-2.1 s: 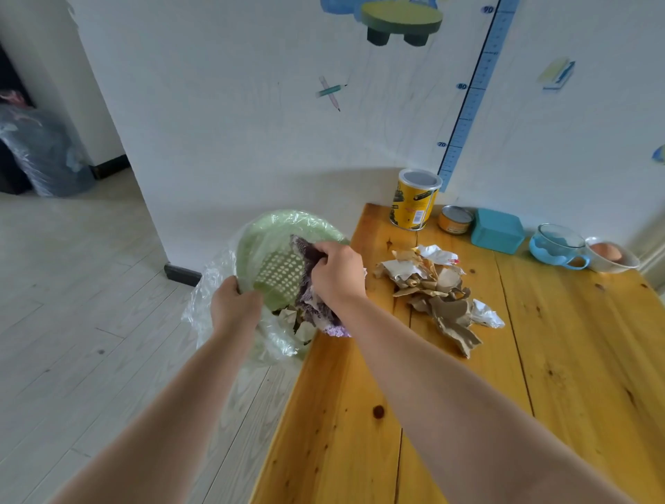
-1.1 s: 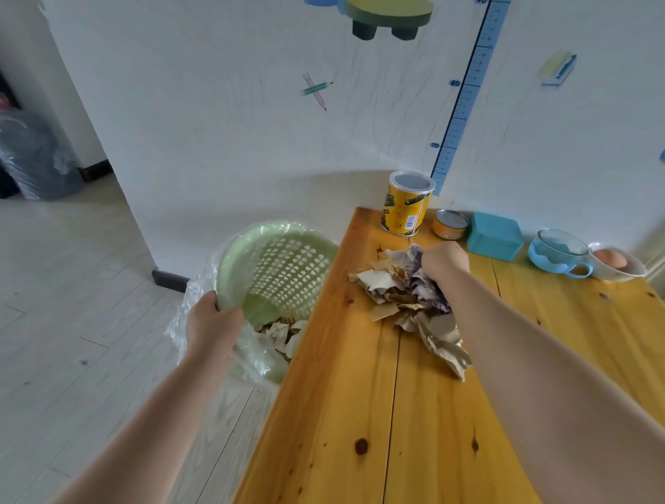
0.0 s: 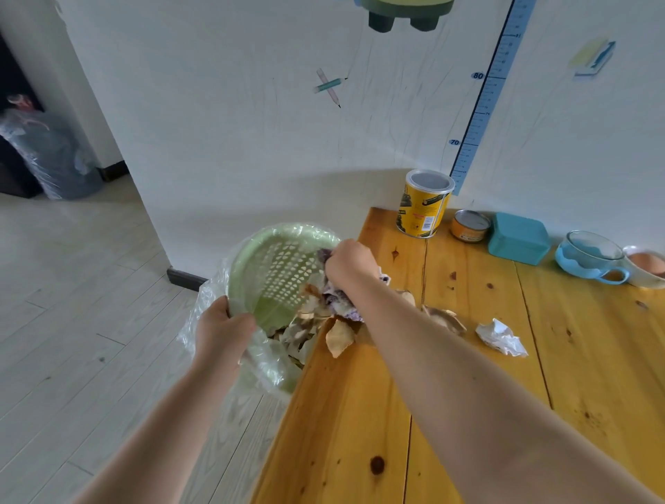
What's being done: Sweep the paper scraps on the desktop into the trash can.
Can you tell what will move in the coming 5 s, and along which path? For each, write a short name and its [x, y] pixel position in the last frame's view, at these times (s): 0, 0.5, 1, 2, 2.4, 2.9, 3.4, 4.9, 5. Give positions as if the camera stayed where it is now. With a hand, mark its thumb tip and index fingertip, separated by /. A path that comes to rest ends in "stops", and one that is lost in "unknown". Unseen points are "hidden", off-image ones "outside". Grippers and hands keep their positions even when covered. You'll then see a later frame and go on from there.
purple checkered cloth: [339, 293] [327, 257] [502, 317] [380, 323] [311, 293] [356, 270] [438, 324] [414, 266] [405, 262]
pile of paper scraps: [335, 324] [361, 342] [361, 342] [331, 322] [288, 335] stops
left hand: [247, 327]/[249, 317] [246, 327]/[249, 318] [246, 322]/[242, 317] [250, 330]/[245, 322] [240, 336]/[238, 325] [238, 335]/[239, 325] [246, 332]/[240, 324] stops
right hand: [345, 263]/[337, 265] [341, 228]/[322, 211] [530, 287]/[508, 280] [397, 293]/[378, 288] [334, 280]/[318, 253] [376, 259]/[357, 236] [432, 295]/[438, 288] [407, 251]/[403, 237] [395, 249]/[390, 232]

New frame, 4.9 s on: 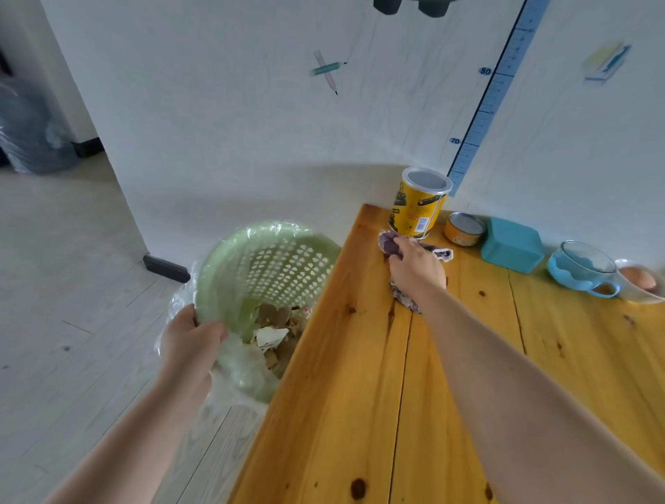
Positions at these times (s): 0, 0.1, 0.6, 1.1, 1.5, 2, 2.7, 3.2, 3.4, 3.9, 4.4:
green trash can with plastic liner: [260, 307] [260, 305] [235, 319] [159, 433] [144, 494] outside [145, 476] [170, 441] [186, 433] [208, 433] [211, 440]
purple checkered cloth: [405, 268] [396, 263] [371, 325] [346, 423] [260, 480] outside [210, 427] [248, 375] [252, 372] [236, 389] [236, 388]
left hand: [220, 336]/[218, 320] [219, 334]/[218, 318] [191, 347]/[184, 335] [87, 471]/[76, 462] outside outside outside [138, 491]/[123, 485] [158, 480]/[147, 475] [179, 489]/[166, 480] [170, 501]/[161, 502]
right hand: [399, 252]/[396, 237] [387, 249]/[382, 231] [368, 335]/[345, 311] [329, 433]/[316, 387] outside/[228, 456] [162, 471]/[99, 475] [233, 393]/[212, 365] [261, 347]/[242, 321] [260, 340]/[236, 318] [236, 345]/[212, 328] [238, 346]/[214, 329]

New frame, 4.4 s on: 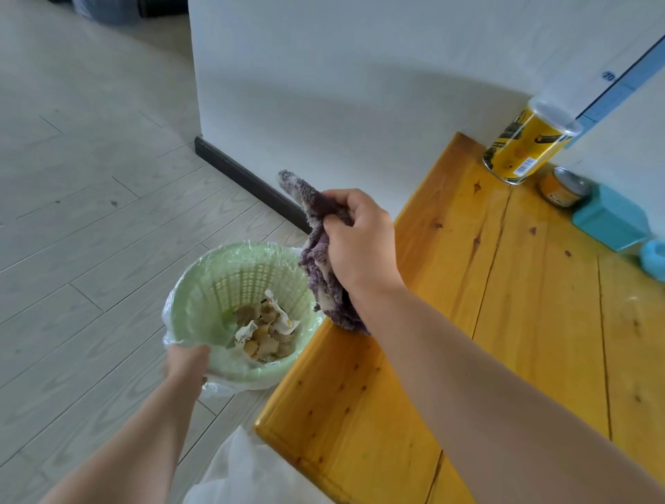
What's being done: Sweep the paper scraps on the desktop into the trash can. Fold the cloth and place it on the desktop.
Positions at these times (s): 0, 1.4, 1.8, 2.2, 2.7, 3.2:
green trash can with plastic liner: [245, 315] [228, 315] stops
purple checkered cloth: [322, 255] outside outside [658, 432] [638, 437] [614, 403]
left hand: [205, 350]/[196, 349] outside outside [657, 364]/[596, 313] [656, 414]/outside [651, 413]/[621, 347]
right hand: [335, 215]/[315, 191] outside outside outside outside [658, 410]/[648, 366]

